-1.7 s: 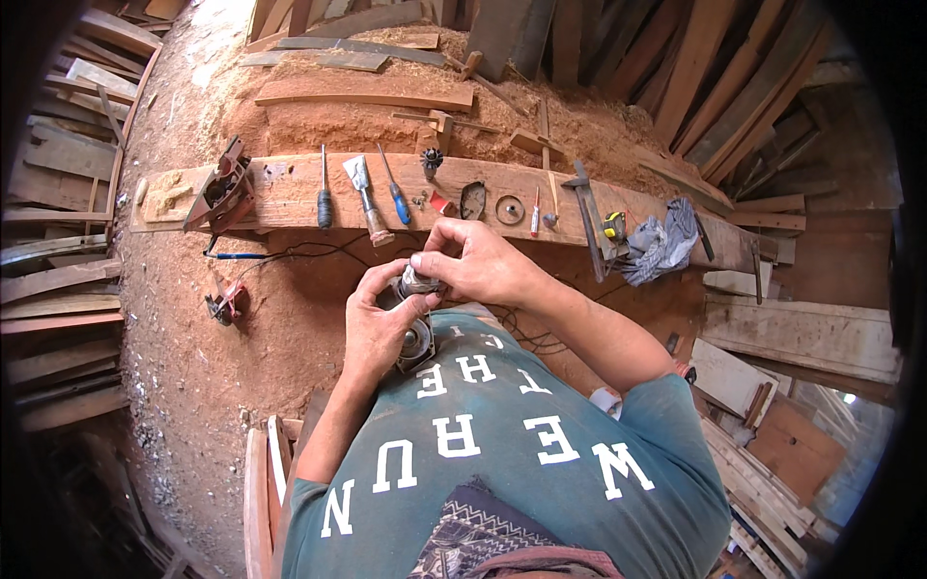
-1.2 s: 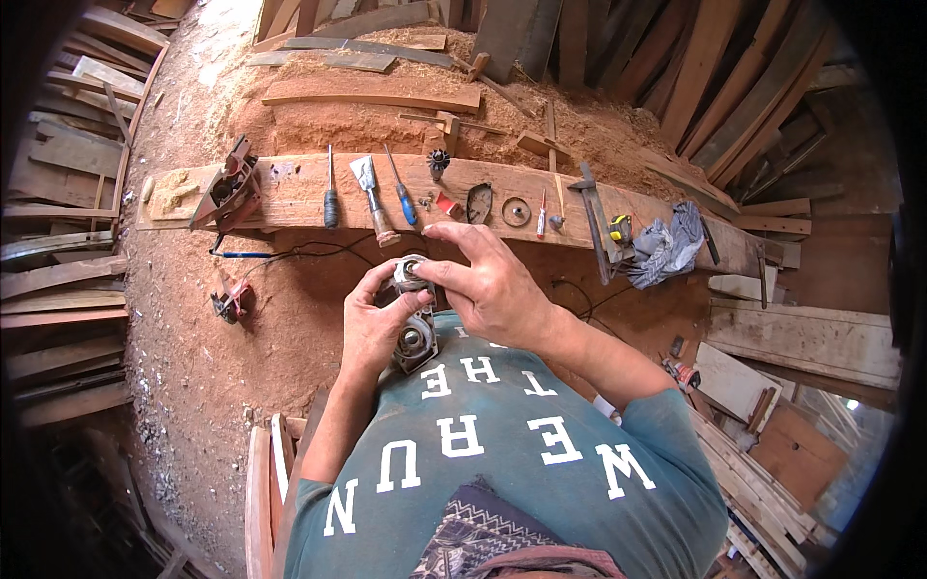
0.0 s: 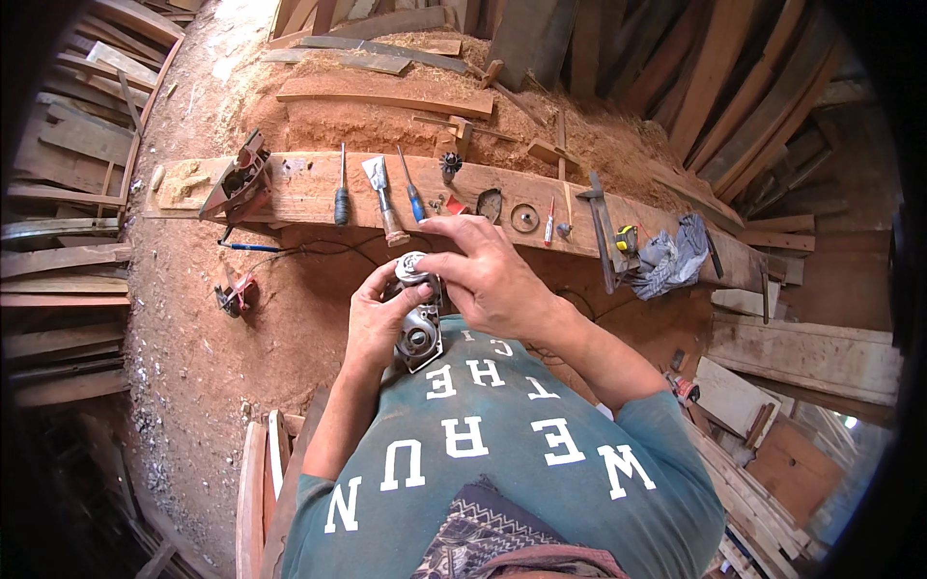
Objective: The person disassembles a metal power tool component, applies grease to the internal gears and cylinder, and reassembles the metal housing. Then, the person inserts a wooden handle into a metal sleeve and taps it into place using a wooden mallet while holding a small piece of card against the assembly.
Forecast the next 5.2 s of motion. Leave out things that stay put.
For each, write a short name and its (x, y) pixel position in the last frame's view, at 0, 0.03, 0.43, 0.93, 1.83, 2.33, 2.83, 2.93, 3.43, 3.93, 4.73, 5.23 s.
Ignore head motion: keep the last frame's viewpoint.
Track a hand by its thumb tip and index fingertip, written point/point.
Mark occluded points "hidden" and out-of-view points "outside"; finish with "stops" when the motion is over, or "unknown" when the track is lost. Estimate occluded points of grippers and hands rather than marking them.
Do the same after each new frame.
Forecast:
metal planer housing with cylindrical cutter drum: (417, 308) (415, 306) (357, 310) (316, 264) (294, 212) (276, 195) (259, 183) (254, 183) (241, 186) (240, 190) (227, 188) (232, 189)
left hand: (427, 288)/(415, 260) (423, 287)/(412, 259) (353, 293)/(340, 276) (314, 242)/(301, 230) (298, 195)/(305, 177) (252, 180)/(285, 171) (238, 173)/(273, 153) (231, 176)/(268, 152) (217, 187)/(251, 152) (206, 188)/(242, 155) (200, 192)/(240, 155) (199, 184)/(237, 154)
right hand: (452, 276)/(427, 256) (453, 271)/(432, 251) (496, 316)/(511, 328) (488, 323)/(492, 329) (312, 224)/(328, 178) (281, 177)/(304, 122) (288, 195)/(288, 147) (287, 197)/(286, 151) (280, 193)/(277, 150) (268, 222)/(259, 135) (262, 209)/(241, 164) (291, 148)/(354, 106)

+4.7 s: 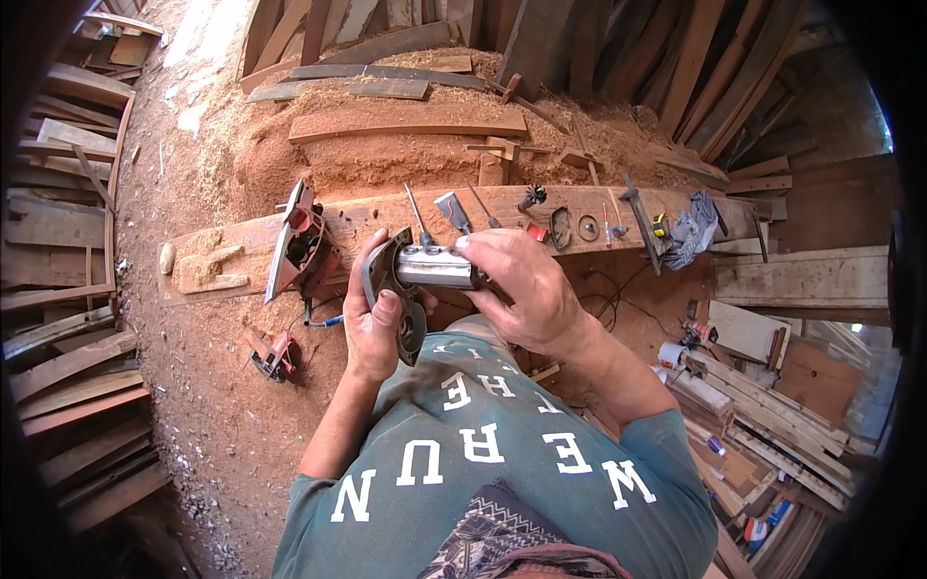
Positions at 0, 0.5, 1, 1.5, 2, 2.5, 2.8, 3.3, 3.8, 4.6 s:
metal planer housing with cylindrical cutter drum: (414, 279) (403, 276) (384, 283) (384, 290) (399, 324) (411, 332) (413, 332) (419, 355) (426, 356) (414, 334)
left hand: (391, 295)/(382, 230) (368, 282)/(368, 227) (329, 261)/(393, 258) (352, 274)/(407, 259) (372, 305)/(416, 292) (392, 323)/(434, 322) (398, 327)/(440, 334) (420, 350)/(441, 356) (432, 359)/(456, 363) (393, 324)/(405, 325)
right hand: (469, 295)/(459, 254) (516, 229)/(547, 175) (492, 333)/(504, 316) (494, 350)/(498, 342) (441, 313)/(424, 293) (453, 319)/(441, 303) (457, 328)/(447, 306) (458, 357)/(453, 331) (456, 349)/(447, 328) (490, 358)/(490, 348)

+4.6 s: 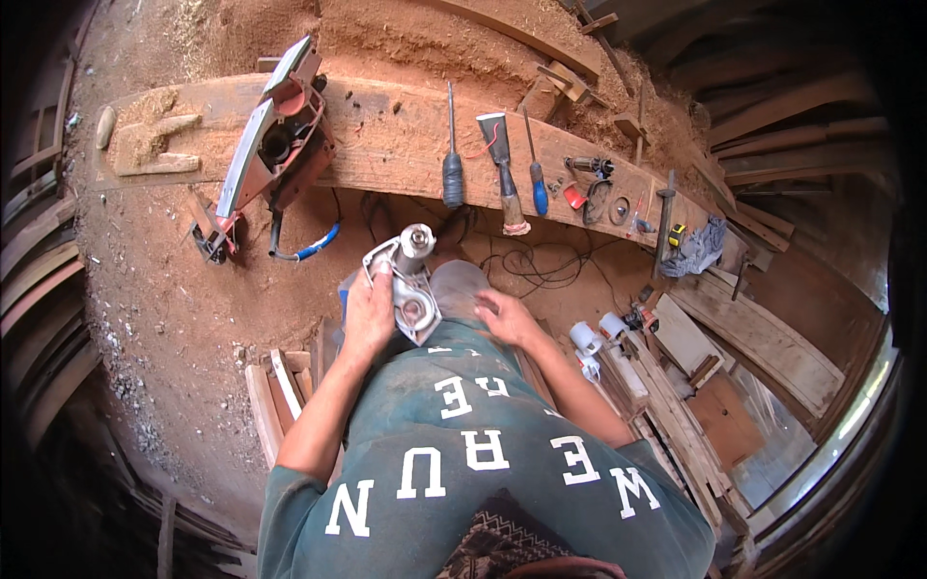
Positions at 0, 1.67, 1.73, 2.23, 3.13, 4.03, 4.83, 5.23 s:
metal planer housing with cylindrical cutter drum: (407, 281) (476, 224) (482, 225) (475, 228) (537, 247) (455, 292) (463, 293) (466, 291)
small blue-grey lubricant bottle: (642, 224) (642, 224) (642, 224) (642, 224) (651, 247) (573, 348) (591, 366) (601, 350)
left hand: (385, 265)/(396, 262) (469, 220)/(470, 204) (469, 222)/(466, 205) (466, 221)/(472, 215) (516, 237)/(543, 250) (435, 292)/(477, 301) (450, 290)/(499, 310) (438, 271)/(498, 298)
right hand: (474, 314)/(474, 297) (469, 278)/(508, 235) (467, 278)/(499, 244) (554, 249)/(570, 232) (638, 249)/(646, 241) (557, 348)/(573, 330) (577, 360)/(598, 343) (572, 344)/(588, 314)

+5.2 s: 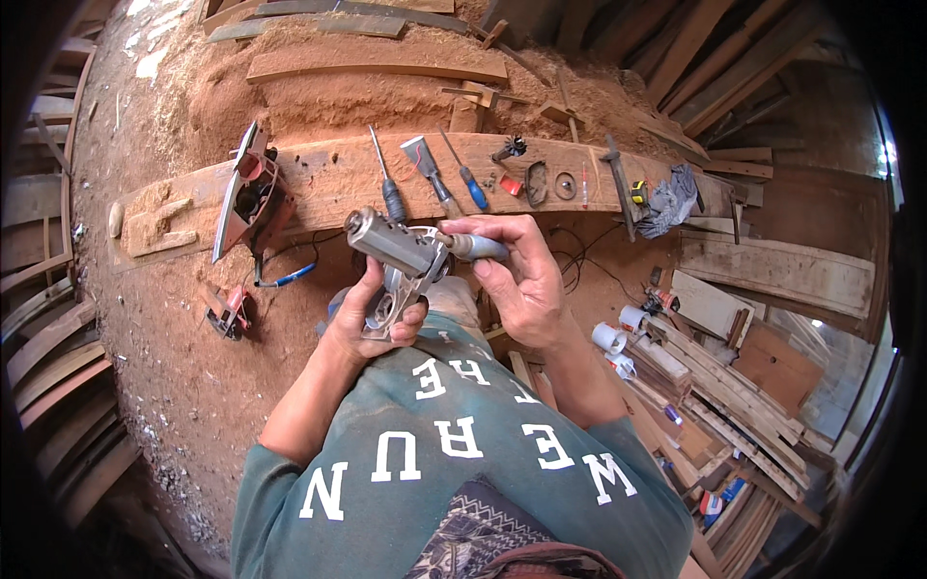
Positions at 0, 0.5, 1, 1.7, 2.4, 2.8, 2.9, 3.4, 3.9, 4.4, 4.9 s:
metal planer housing with cylindrical cutter drum: (397, 266) (398, 258) (403, 255) (401, 274) (398, 268) (400, 265) (402, 265) (415, 259) (480, 247) (511, 250) (534, 250)
small blue-grey lubricant bottle: (477, 248) (457, 267) (499, 246) (464, 263) (456, 254) (458, 252) (459, 251) (480, 244) (542, 234) (596, 197) (580, 193)
left hand: (366, 252)/(430, 269) (369, 244)/(426, 265) (383, 254)/(424, 261) (390, 286)/(418, 282) (385, 280)/(419, 276) (386, 278)/(420, 275) (388, 279)/(421, 274) (403, 272)/(435, 269) (470, 257)/(494, 260) (507, 263)/(520, 258) (505, 252)/(547, 249)
right hand: (472, 266)/(471, 232) (452, 287)/(447, 246) (508, 267)/(513, 238) (487, 277)/(476, 252) (492, 272)/(473, 246) (494, 273)/(475, 246) (494, 273)/(475, 246) (516, 259)/(501, 236) (572, 243)/(568, 226) (594, 198)/(601, 195) (578, 195)/(587, 186)

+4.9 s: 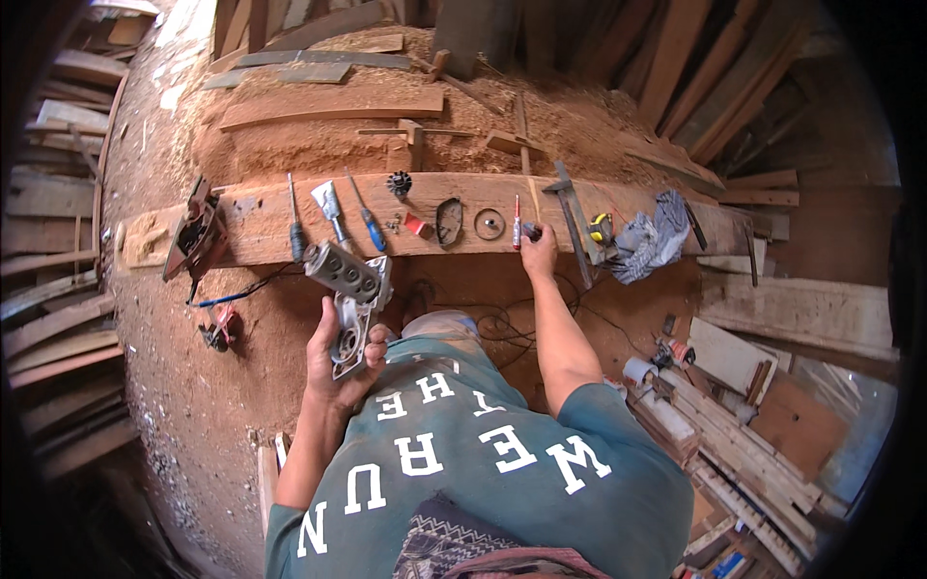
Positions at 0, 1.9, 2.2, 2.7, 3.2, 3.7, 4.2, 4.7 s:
metal planer housing with cylindrical cutter drum: (353, 297) (323, 305) (317, 304) (308, 301) (308, 304) (297, 315) (281, 323) (284, 323)
left hand: (319, 298)/(372, 297) (301, 319)/(311, 279) (293, 317)/(310, 275) (287, 310)/(308, 273) (278, 315)/(303, 285) (263, 325)/(293, 298) (257, 329)/(286, 300) (254, 331)/(279, 299)
right hand: (524, 234)/(536, 223) (354, 302)/(345, 250) (358, 290)/(331, 253) (341, 288)/(288, 243) (318, 231)/(326, 153) (318, 305)/(260, 256) (308, 305)/(267, 272) (259, 285)/(294, 250)

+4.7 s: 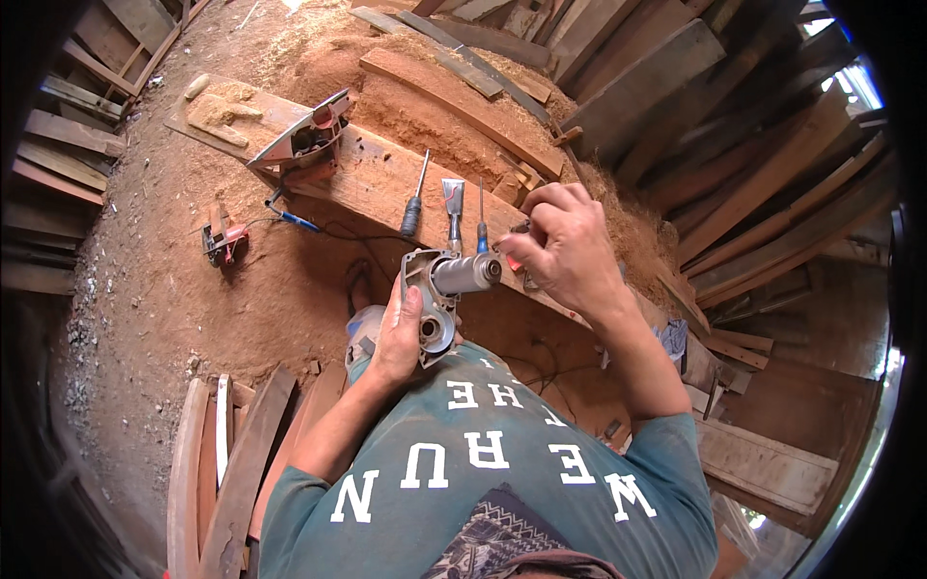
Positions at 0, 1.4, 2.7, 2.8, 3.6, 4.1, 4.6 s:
metal planer housing with cylindrical cutter drum: (442, 291) (424, 278) stops
left hand: (414, 283)/(433, 265) (395, 273)/(419, 260) stops
right hand: (496, 252)/(534, 243) (484, 270)/(477, 236) (481, 264)/(473, 239) (482, 267)/(473, 242) (482, 274)/(461, 239) (477, 265)/(479, 230) (479, 264)/(471, 235)

